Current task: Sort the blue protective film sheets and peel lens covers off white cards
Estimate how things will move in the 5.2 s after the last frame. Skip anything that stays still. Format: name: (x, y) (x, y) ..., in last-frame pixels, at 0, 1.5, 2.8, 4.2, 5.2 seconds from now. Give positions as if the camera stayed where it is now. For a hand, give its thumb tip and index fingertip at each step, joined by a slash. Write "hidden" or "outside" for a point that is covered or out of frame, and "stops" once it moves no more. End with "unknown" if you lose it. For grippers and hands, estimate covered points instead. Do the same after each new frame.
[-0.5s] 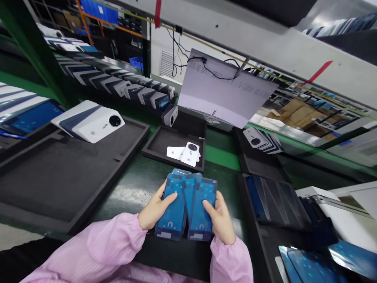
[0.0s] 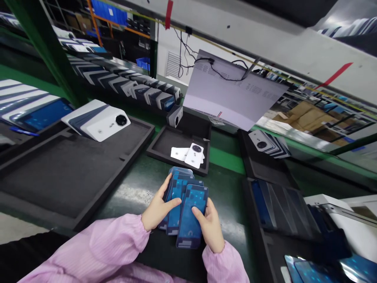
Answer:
stack of white phone covers with blue film: (192, 215) (207, 205) (207, 207) (209, 209) (195, 212)
left hand: (181, 197)/(172, 173) (171, 186)/(166, 171) (170, 185)/(165, 172) (173, 189)/(157, 169) (175, 194)/(178, 185)
right hand: (194, 206)/(197, 195) (214, 201)/(216, 192) (214, 203)/(218, 189) (214, 208)/(218, 191) (201, 212)/(205, 195)

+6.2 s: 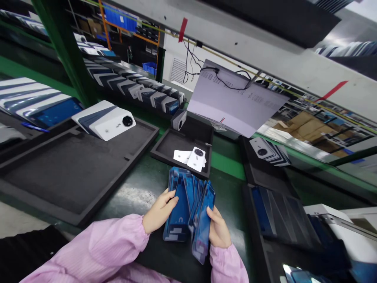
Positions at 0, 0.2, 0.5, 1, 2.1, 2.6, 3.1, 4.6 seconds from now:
stack of white phone covers with blue film: (178, 204) (176, 201) (177, 200) (174, 198) (161, 206) (184, 200) (184, 202) (167, 209)
stack of white phone covers with blue film: (202, 219) (216, 215) (215, 213) (219, 215) (205, 228) (213, 219) (212, 210) (194, 238)
left hand: (179, 196)/(187, 199) (176, 192)/(183, 189) (177, 193)/(183, 188) (173, 189)/(175, 188) (161, 197)/(162, 192) (186, 190)/(187, 189) (185, 192)/(187, 192) (175, 205)/(176, 211)
right hand: (206, 207)/(205, 200) (219, 209)/(217, 202) (222, 212)/(222, 208) (226, 218)/(231, 204) (210, 243)/(198, 235) (214, 223)/(201, 214) (211, 215)/(203, 209) (199, 208)/(194, 208)

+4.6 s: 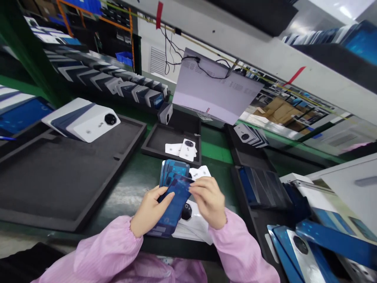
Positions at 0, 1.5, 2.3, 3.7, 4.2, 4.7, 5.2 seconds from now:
stack of white phone covers with blue film: (167, 197) (156, 192) (156, 194) (153, 195) stops
single white phone cover with blue film: (173, 204) (226, 194) (217, 190) stops
left hand: (174, 192)/(175, 197) (162, 183)/(156, 180) (161, 183)/(155, 180) (158, 184)/(153, 180) (157, 184)/(152, 181) (159, 187)/(154, 181) (160, 189)/(153, 182)
right hand: (196, 190)/(192, 191) (227, 204)/(226, 196) (226, 177)/(223, 178) (222, 178)/(220, 179) (221, 178)/(220, 175) (221, 187)/(214, 175) (232, 186)/(238, 171)

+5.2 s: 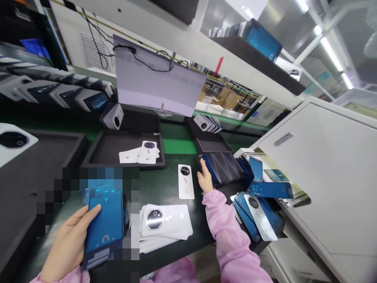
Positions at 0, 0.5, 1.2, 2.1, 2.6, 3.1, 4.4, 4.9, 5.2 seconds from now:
stack of white phone covers with blue film: (104, 222) (104, 223) (100, 216) (98, 206) (98, 206) (130, 195) (140, 196) (135, 196) (135, 194)
single white phone cover with blue film: (186, 182) (186, 182) (184, 176) (171, 209) (166, 219) hidden hidden hidden hidden
left hand: (111, 209)/(103, 203) (110, 209)/(105, 200) (98, 206)/(104, 202) (95, 199)/(98, 196) (94, 199)/(99, 196) (130, 188)/(134, 186) (133, 196)/(129, 181) (128, 192)/(124, 179) (122, 191)/(127, 180)
right hand: (198, 172)/(199, 158) (181, 180)/(182, 168) (182, 181)/(190, 175) (186, 215)/(177, 215) (164, 212)/(164, 204) (141, 184)/(145, 165) (156, 187)/(161, 179) (151, 193)/(151, 185) (151, 190)/(152, 186)

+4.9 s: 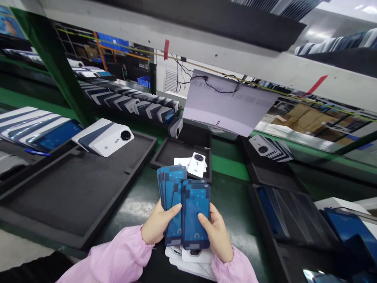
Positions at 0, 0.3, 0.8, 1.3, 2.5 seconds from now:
stack of white phone covers with blue film: (184, 208) (184, 206) (189, 208) (189, 206) (193, 214)
left hand: (181, 203)/(177, 187) (177, 199)/(179, 189) (179, 203)/(183, 192) (178, 201)/(179, 190) (192, 213)/(192, 196)
right hand: (199, 213)/(199, 204) (199, 209)/(199, 205) (205, 208)/(206, 199) (206, 208)/(207, 200) (200, 218)/(202, 200)

